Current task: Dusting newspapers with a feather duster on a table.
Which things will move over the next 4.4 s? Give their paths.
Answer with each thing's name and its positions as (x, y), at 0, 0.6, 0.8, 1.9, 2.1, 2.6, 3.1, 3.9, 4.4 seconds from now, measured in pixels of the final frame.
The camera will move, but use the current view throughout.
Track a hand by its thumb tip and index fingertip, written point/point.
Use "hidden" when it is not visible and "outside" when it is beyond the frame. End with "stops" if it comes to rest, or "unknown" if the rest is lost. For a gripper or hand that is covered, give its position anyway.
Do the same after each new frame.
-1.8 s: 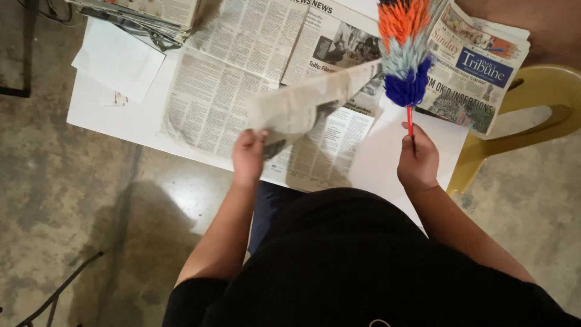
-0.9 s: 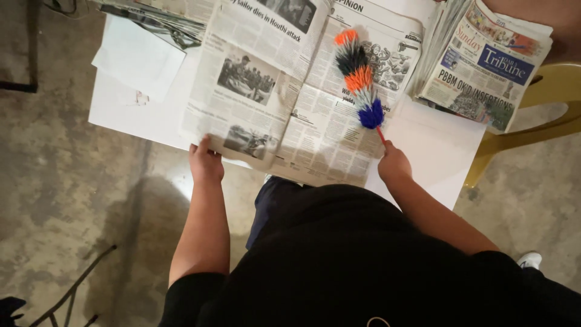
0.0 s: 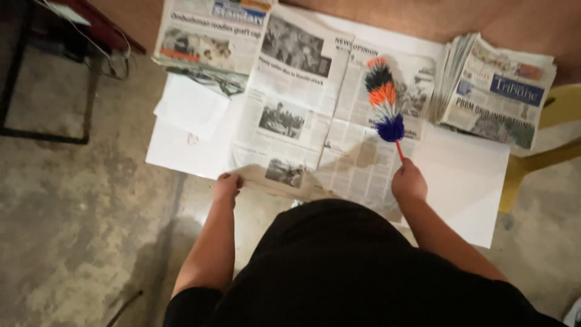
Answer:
multicolored feather duster: (385, 102) (296, 125) (320, 75) (314, 78) (301, 171) (359, 86) (427, 137) (433, 153) (433, 151)
left hand: (237, 175)/(238, 176) (235, 179)/(236, 178) (235, 180)/(238, 182) (235, 176)/(238, 176) (235, 175)/(239, 175) (233, 170)/(236, 171) (233, 169)/(234, 170) (365, 215)/(373, 205) (367, 222)/(368, 218)
right hand: (402, 167)/(401, 161) (351, 141)/(345, 134) (378, 110)/(373, 108) (361, 131)/(362, 130) (369, 169)/(363, 167) (385, 155)/(383, 158) (434, 203)/(434, 203) (463, 212)/(461, 211) (473, 206)/(470, 205)

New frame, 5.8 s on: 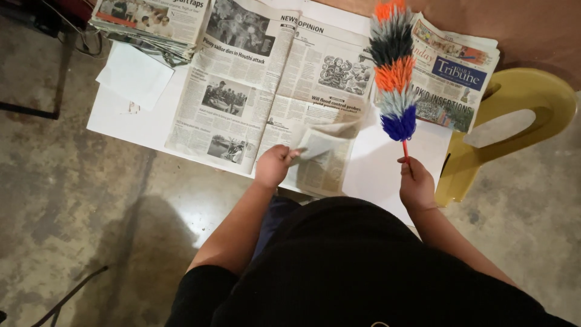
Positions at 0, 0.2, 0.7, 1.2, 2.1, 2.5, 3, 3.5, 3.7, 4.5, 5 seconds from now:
multicolored feather duster: (394, 80) (382, 81) (347, 73) (293, 66) (313, 95) (319, 98) (213, 115) (245, 57) (256, 30) (349, 39) (273, 133)
open broadsheet newspaper: (274, 95) (271, 92) (269, 98) (264, 95) (263, 91) stops
left hand: (299, 153)/(288, 159) (284, 140)/(283, 151) (289, 167)/(289, 163) (283, 150)/(275, 151) (172, 118)/(173, 122) (160, 133)/(156, 133) (161, 134)/(156, 135) (162, 137)/(157, 137) (160, 137)/(157, 136) (160, 134)/(158, 136) (161, 129)/(156, 130)
right hand: (404, 164)/(401, 161) (392, 165)/(388, 162) (351, 159)/(348, 161) (302, 153)/(297, 150) (314, 160)/(314, 163) (319, 159)/(320, 162) (277, 145)/(276, 142) (307, 74)/(302, 71) (312, 67)/(311, 63) (354, 101)/(355, 105) (319, 175)/(321, 177)

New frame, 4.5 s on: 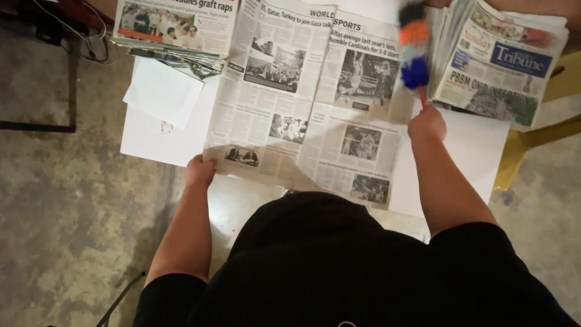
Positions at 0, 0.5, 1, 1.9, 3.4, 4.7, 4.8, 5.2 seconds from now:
multicolored feather duster: (414, 41) (326, 146) (422, 157) (377, 153) (420, 94) (376, 104) (377, 103) (347, 79)
open broadsheet newspaper: (313, 102) (313, 102) (313, 102) (313, 102) (315, 113) (307, 108) (307, 109) (305, 113)
left hand: (214, 160)/(210, 161) (213, 154)/(207, 155) (246, 156)/(244, 151) (340, 192)/(343, 186) (324, 164)/(318, 166) (217, 162)/(216, 164) (216, 166)/(215, 165) (216, 164)/(198, 162)
right hand: (419, 110)/(419, 113) (381, 189)/(380, 189) (431, 222)/(431, 221) (435, 201)/(434, 201) (441, 175)/(437, 176) (393, 170)/(395, 171) (392, 172)/(394, 170) (372, 160)/(373, 157)

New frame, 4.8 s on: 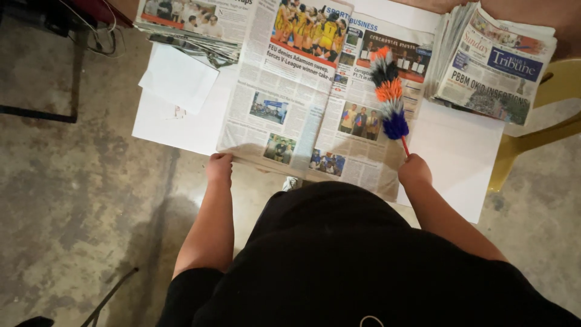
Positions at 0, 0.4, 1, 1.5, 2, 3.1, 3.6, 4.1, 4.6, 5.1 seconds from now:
multicolored feather duster: (390, 96) (368, 69) (282, 143) (318, 82) (283, 136) (288, 96) (293, 82) (365, 27) (280, 77) (279, 142)
left hand: (231, 156)/(229, 155) (235, 151)/(216, 148) (268, 177)/(273, 157) (267, 178)/(277, 150) (265, 177)/(270, 154) (264, 172)/(268, 141) (258, 168)/(266, 140) (257, 169)/(265, 142) (257, 170)/(265, 142) (254, 169)/(257, 150)
right hand: (405, 161)/(406, 160) (390, 146)/(390, 144) (352, 140)/(348, 140) (377, 121)/(370, 109) (355, 125)/(349, 128) (351, 132)/(348, 128) (351, 124)/(350, 119) (399, 90)/(400, 87) (355, 98)/(348, 91) (356, 156)/(350, 154)

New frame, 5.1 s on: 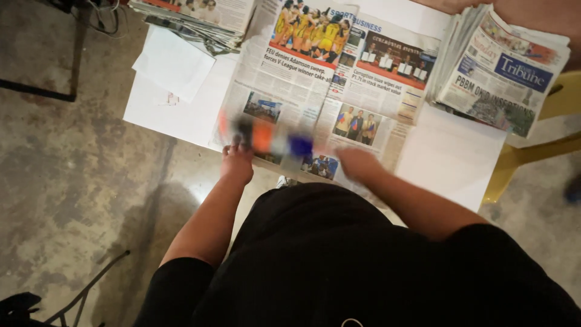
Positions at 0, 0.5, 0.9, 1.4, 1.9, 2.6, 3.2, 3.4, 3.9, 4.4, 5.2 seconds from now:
multicolored feather duster: (271, 139) (365, 89) (426, 159) (425, 168) (401, 164) (420, 150) (446, 133) (445, 134) (445, 132) (440, 131) (396, 166)
left hand: (245, 163)/(250, 144) (248, 160)/(256, 131) (265, 169)/(260, 130) (317, 185)/(327, 163) (332, 186)/(343, 165) (339, 185)/(341, 183) (349, 176)/(335, 172) (347, 165)/(340, 165) (353, 167)/(348, 163) (356, 174)/(352, 168) (293, 126)/(293, 127)
right hand: (347, 160)/(342, 157) (387, 163)/(385, 164) (437, 227)/(435, 224) (440, 235)/(441, 234) (438, 240)/(439, 236) (445, 227)/(443, 225) (456, 220)/(452, 220) (454, 221)/(451, 220) (453, 219)/(449, 219) (448, 219)/(445, 218) (413, 235)/(415, 238)

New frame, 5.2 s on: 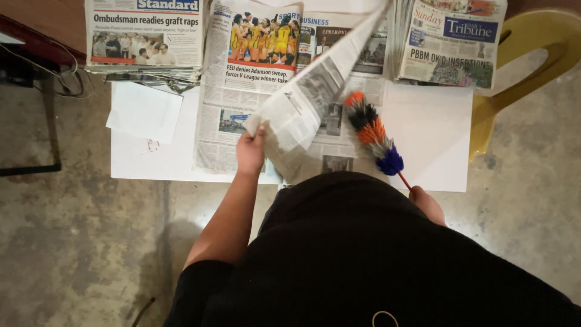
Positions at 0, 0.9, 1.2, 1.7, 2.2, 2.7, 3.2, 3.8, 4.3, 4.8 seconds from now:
multicolored feather duster: (374, 136) (387, 122) (383, 117) (260, 147) (266, 62) (252, 150) (325, 35) (335, 39) (326, 38) (288, 41)
left hand: (264, 127)/(265, 128) (209, 162)/(204, 163) (209, 164)/(205, 161) (247, 180)/(252, 162) (237, 191)/(249, 167) (238, 191)/(248, 167) (247, 181)/(250, 155) (268, 156)/(261, 132) (252, 159)/(227, 133) (245, 165)/(206, 152)
right hand: (409, 196)/(412, 198) (401, 186)/(404, 186) (393, 185)/(396, 185) (331, 154)/(326, 150) (332, 72)/(328, 72) (322, 133)/(317, 132) (352, 98)/(352, 99) (360, 102)/(361, 103) (354, 106)/(355, 106) (346, 85)/(343, 76)

